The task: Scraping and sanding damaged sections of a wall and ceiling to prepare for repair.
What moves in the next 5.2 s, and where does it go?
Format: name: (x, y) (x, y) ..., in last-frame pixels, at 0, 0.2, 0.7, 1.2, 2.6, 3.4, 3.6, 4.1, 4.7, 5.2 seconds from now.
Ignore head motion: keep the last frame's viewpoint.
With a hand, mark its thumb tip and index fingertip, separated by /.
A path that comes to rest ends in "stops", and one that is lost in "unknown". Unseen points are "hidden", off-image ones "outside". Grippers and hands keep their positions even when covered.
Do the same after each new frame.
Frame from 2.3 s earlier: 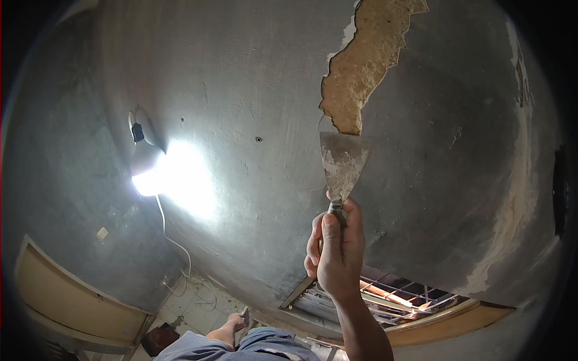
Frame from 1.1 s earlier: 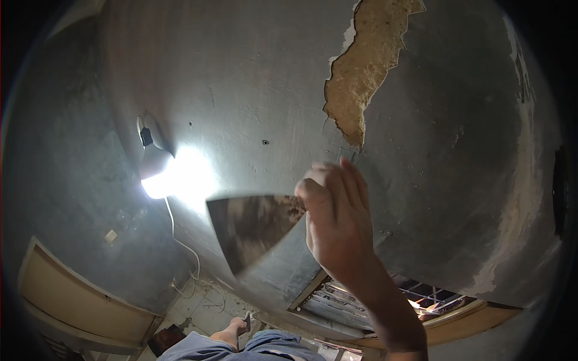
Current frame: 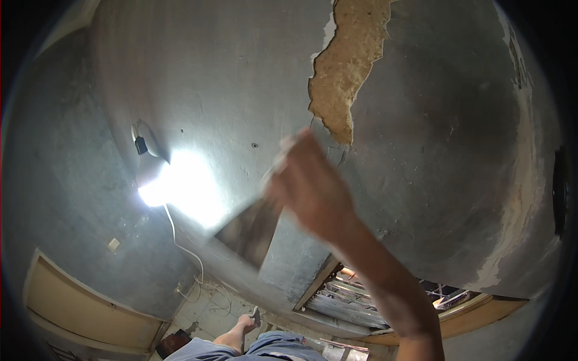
metal putty knife with wooden handle: (262, 219) (264, 212) (345, 172) (388, 162) (379, 120) (390, 184) (378, 190) (369, 160) (350, 274) (359, 290)
folded reddish-brown sandpaper: (256, 316) (255, 315) (255, 318) (252, 324) (256, 320) (252, 324) (256, 319) (260, 310) (247, 273) outside
left hand: (253, 317)/(255, 319) (254, 319)/(254, 319) (249, 322)/(251, 325) (252, 324)/(253, 326) (254, 323)/(253, 322) (252, 328)/(251, 327) (256, 327)/(254, 325) (260, 309)/(263, 308) (244, 275)/(247, 274) (235, 28)/(238, 1)
right hand: (271, 175)/(279, 176) (278, 193)/(277, 181) (340, 197)/(333, 186) (370, 196)/(361, 177) (404, 139)/(407, 140) (391, 204)/(385, 209) (386, 213)/(378, 212) (356, 185)/(352, 184) (353, 291)/(354, 287) (350, 331)/(353, 327)

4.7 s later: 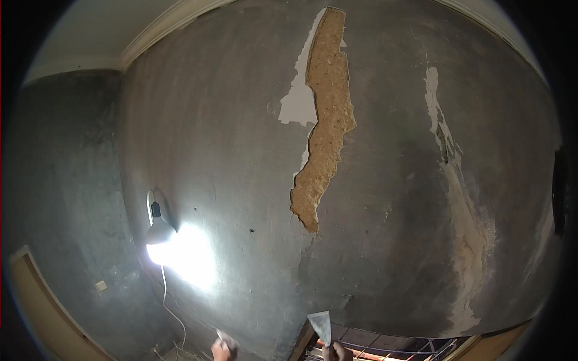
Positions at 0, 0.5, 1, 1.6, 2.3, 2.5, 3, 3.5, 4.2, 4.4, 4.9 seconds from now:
metal putty knife with wooden handle: (324, 334) (335, 348) (344, 360) (399, 72) (328, 32) (328, 29) (329, 31) (344, 49) (359, 104) (358, 107) (364, 108)
folded reddish-brown sandpaper: (227, 341) (245, 110) (318, 166) (259, 259) (259, 262) (260, 261) (260, 262) (259, 262) stops
left hand: (224, 343)/(227, 342) (243, 138)/(247, 116) (313, 189)/(341, 167) (242, 251)/(251, 247) (241, 256)/(249, 259) stops
right hand: (328, 348)/(329, 345) outside outside (412, 51)/(410, 40) outside outside outside (339, 17)/(343, 8) (358, 65)/(359, 48) (360, 57)/(365, 38) (372, 67)/(376, 48)

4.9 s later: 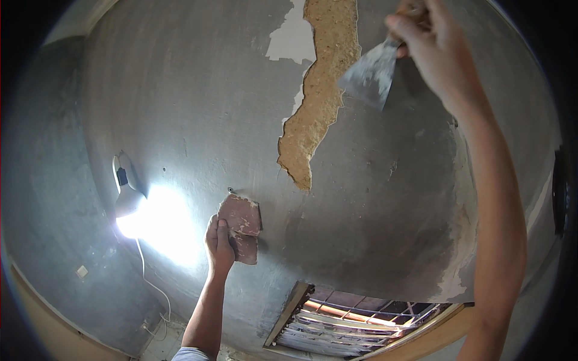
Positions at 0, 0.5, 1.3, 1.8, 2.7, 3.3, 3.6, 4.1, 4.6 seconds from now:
metal putty knife with wooden handle: (382, 58) (387, 104) (435, 146) (385, 93) (380, 55) (339, 59) (334, 58) (320, 53) (316, 117)
right hand: (399, 14)/outside (404, 77)/(422, 56) (454, 165)/(461, 152) (406, 117)/(402, 98) (406, 70)/(399, 60) (367, 72)/(362, 60) (357, 72)/(354, 62) (340, 76)/(343, 64) (337, 157)/(332, 130)

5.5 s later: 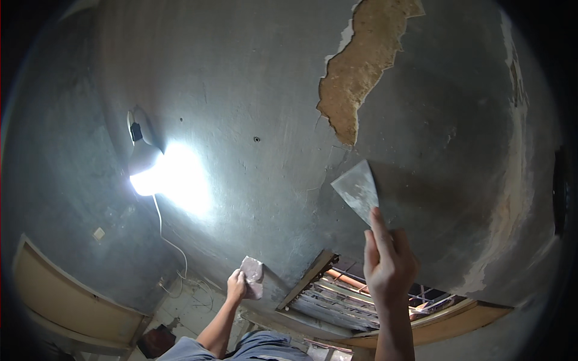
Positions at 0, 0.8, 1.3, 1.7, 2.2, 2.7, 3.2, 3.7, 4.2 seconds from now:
metal putty knife with wooden handle: (366, 205) (342, 234) (348, 284) (340, 256) (336, 360) outside outside outside outside
folded reddish-brown sandpaper: (252, 276) (233, 302) (249, 302) (264, 296) (252, 303) (286, 325) (305, 328) (308, 341) (310, 343)
left hand: (240, 272)/(243, 273) (228, 298)/(228, 297) (243, 289)/(249, 285) (262, 288)/(267, 286) (253, 298)/(254, 298) (281, 328)/(284, 331) (307, 333)/(303, 332) (310, 335)/(308, 341) (309, 332)/(308, 344)
right hand: (364, 234)/(373, 206) (334, 254)/(341, 231) (344, 300)/(358, 283) (342, 282)/(352, 263) outside outside outside stops

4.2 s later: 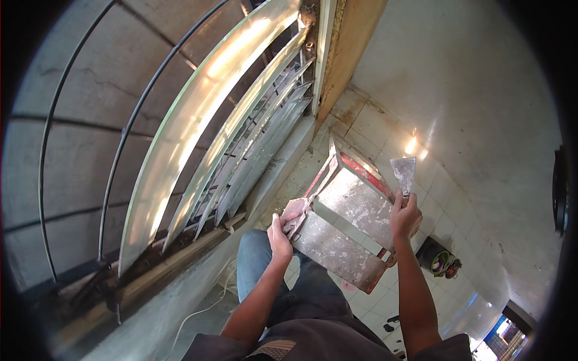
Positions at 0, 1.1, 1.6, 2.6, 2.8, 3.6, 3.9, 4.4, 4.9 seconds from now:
metal putty knife with wooden handle: (406, 183) (121, 312) hidden hidden hidden hidden hidden (64, 352) (97, 328)
folded reddish-brown sandpaper: (294, 215) (145, 344) outside outside outside outside outside (100, 357) (241, 298)
left hand: (270, 216)/(295, 216) (159, 341)/(143, 338) (84, 343)/outside unknown
right hand: (398, 191)/(404, 202) (153, 310)/(98, 316) unknown

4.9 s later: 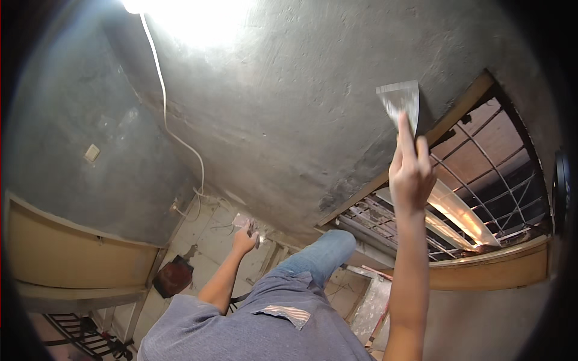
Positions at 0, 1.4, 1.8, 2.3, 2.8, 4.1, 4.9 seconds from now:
metal putty knife with wooden handle: (404, 119) (303, 212) (310, 220) (306, 215) (311, 213) (297, 186) (285, 96)
folded reddish-brown sandpaper: (248, 227) (317, 210) (330, 216) (323, 233) (330, 228) hidden hidden
left hand: (257, 233)/(248, 223) (299, 212)/(306, 214) (309, 220)/(315, 223) (304, 215)/(308, 219) (308, 217)/(310, 225) (293, 187)/(300, 191) (274, 107)/(280, 116)
right hand: (401, 141)/(402, 113) (319, 225)/(325, 216) (327, 224)/(323, 221) (320, 243)/(327, 235) (348, 232)/(333, 221) unknown

